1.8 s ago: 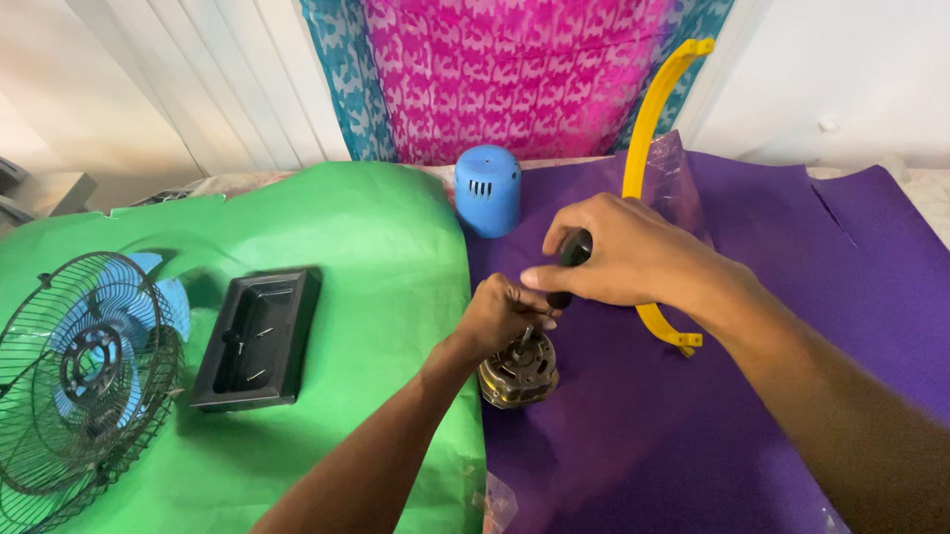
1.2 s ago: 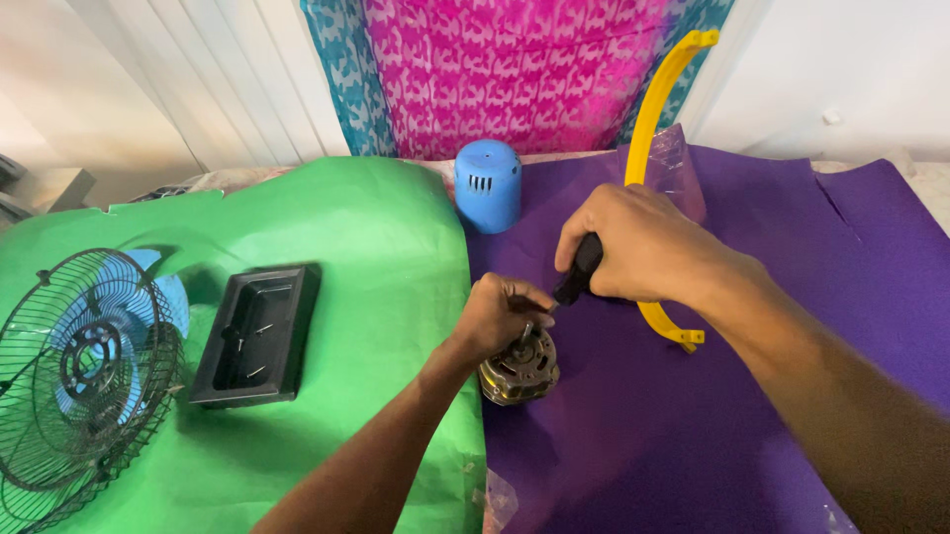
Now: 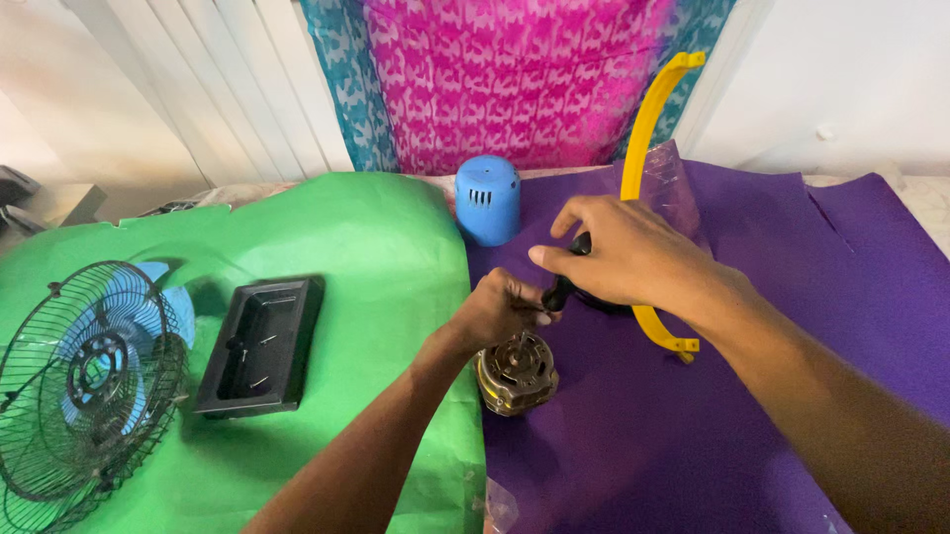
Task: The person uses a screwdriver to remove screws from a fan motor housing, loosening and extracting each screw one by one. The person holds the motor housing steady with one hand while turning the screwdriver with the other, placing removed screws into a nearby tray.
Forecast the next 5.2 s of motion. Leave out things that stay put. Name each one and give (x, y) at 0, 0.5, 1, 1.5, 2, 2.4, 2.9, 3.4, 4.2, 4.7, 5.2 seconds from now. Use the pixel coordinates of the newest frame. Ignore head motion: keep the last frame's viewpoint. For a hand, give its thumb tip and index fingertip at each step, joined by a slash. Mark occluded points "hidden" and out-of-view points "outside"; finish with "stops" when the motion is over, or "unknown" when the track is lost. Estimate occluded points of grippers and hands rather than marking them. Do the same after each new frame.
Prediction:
black-handled screwdriver: (557, 294) (557, 293) (556, 293) (553, 291) (555, 286) (556, 291) (562, 282) (558, 285) (568, 328) (577, 318) (575, 312)
left hand: (546, 321)/(555, 313) (549, 323)/(548, 312) (554, 319)/(573, 299) (568, 324)/(562, 299) (566, 313)/(564, 299) (581, 321)/(577, 301) (566, 315)/(566, 299) (520, 308)/(543, 290) (521, 312)/(518, 313) (526, 256)/(537, 242) (565, 258)/(565, 251)
right hand: (528, 253)/(558, 230) (565, 285)/(560, 258) (529, 243)/(556, 228) (552, 276)/(554, 263) (527, 248)/(551, 225) (541, 274)/(558, 264) (547, 296)/(538, 240) (574, 281)/(556, 243) (591, 365)/(596, 337) (583, 359)/(574, 327) (564, 336)/(564, 318)

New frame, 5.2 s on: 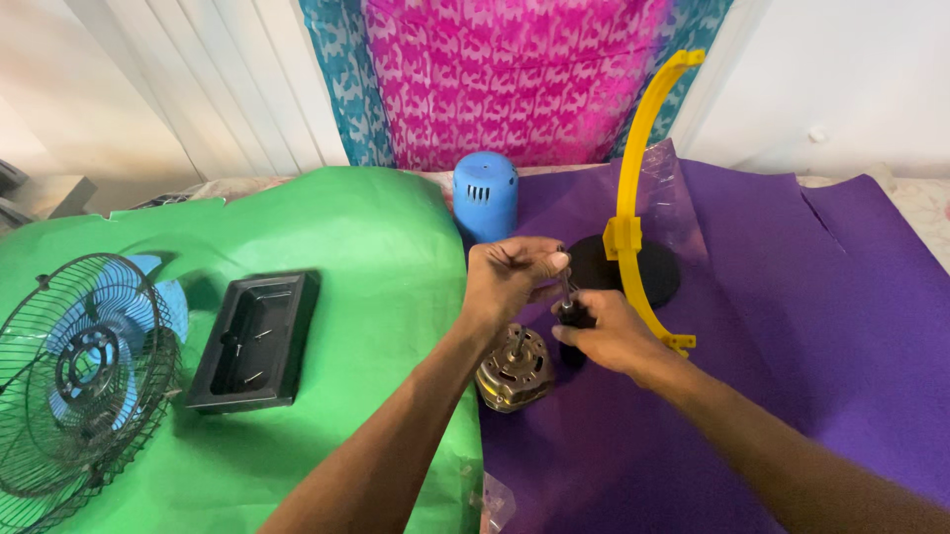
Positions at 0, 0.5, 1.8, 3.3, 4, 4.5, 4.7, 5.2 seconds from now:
black-handled screwdriver: (570, 310) (581, 328) (597, 390) stops
metal fan motor: (514, 369) (514, 369) (506, 374) (534, 353) (537, 348) (540, 355) (533, 355) (531, 358)
left hand: (561, 256)/(561, 249) (519, 284)/(511, 301) (528, 351)/(539, 320) (559, 364)/(509, 324) (523, 324)/(524, 306) (527, 325)/(524, 315) (525, 319)/(521, 313) (526, 311)/(519, 314)
right hand: (559, 334)/(559, 316) (566, 323)/(567, 320) (546, 345)/(534, 347) (534, 328)/(519, 311) (550, 316)/(546, 311) (556, 327)/(551, 322) stops

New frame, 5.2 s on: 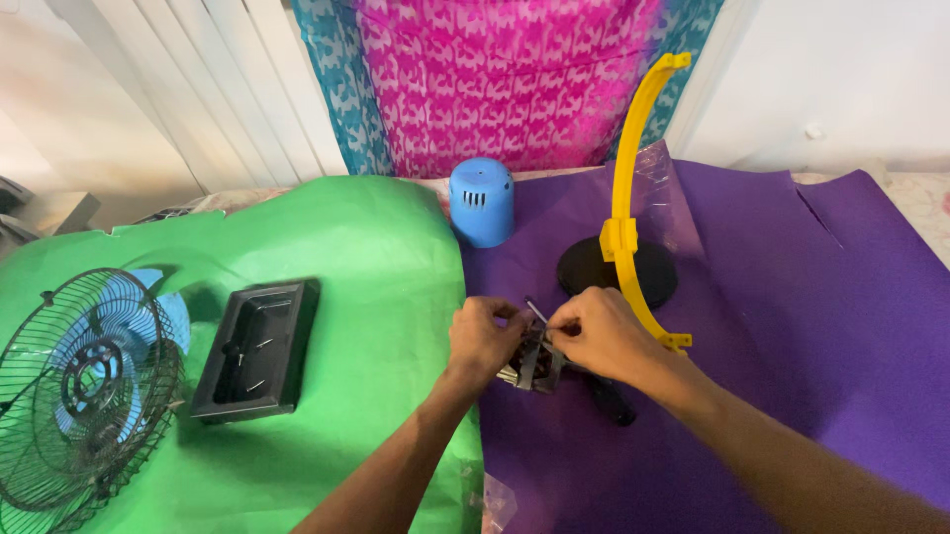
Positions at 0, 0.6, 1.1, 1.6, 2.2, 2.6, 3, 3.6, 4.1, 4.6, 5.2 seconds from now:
metal fan motor: (531, 360) (533, 360) (535, 358) (531, 360) (528, 369) (512, 378) (537, 360) (538, 370) (537, 368) (522, 366) (519, 374)
left hand: (526, 314)/(519, 317) (526, 320)/(524, 316) (527, 322)/(528, 312) (525, 315)/(518, 318) (520, 323)/(513, 319) (506, 321)/(502, 326) (521, 336)/(519, 324) (526, 320)/(519, 321) (519, 331)/(521, 324) (499, 330)/(490, 329) (490, 338)/(441, 326)
right hand: (552, 333)/(549, 327) (554, 333)/(549, 329) (554, 329)/(553, 329) (550, 336)/(549, 332) (546, 342)/(545, 333) (519, 358)/(522, 355) (551, 331)/(549, 325) (548, 332)/(553, 325) (551, 331)/(550, 335) (525, 358)/(532, 342) (520, 363)/(527, 348)

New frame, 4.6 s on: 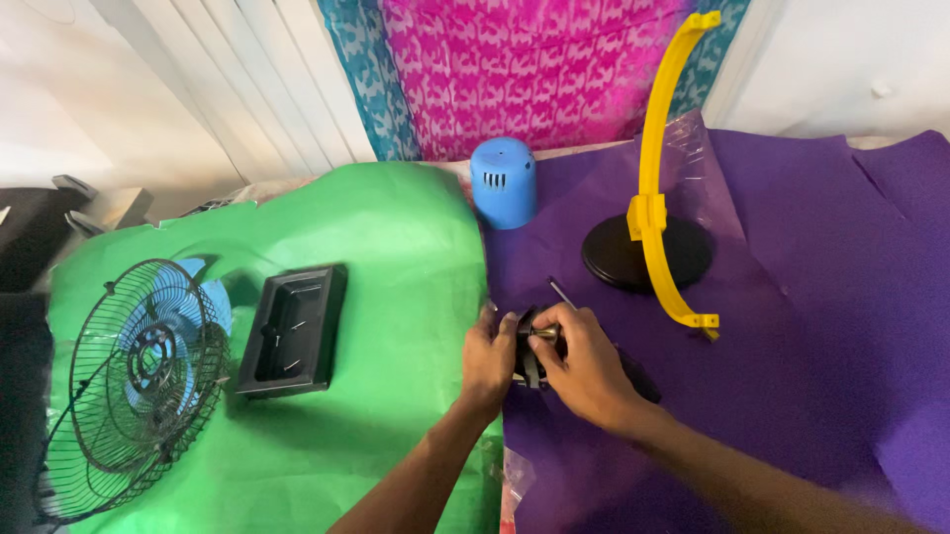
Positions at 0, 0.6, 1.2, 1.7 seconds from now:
metal fan motor: (533, 352) (530, 359) (559, 352) (563, 339)
left hand: (510, 315)/(503, 315) (502, 323)/(454, 312) (548, 322)/(546, 302) (495, 343)/(479, 283)
right hand: (535, 343)/(542, 328) (529, 348)/(537, 334) (575, 323)/(568, 323) (591, 317)/(587, 321)

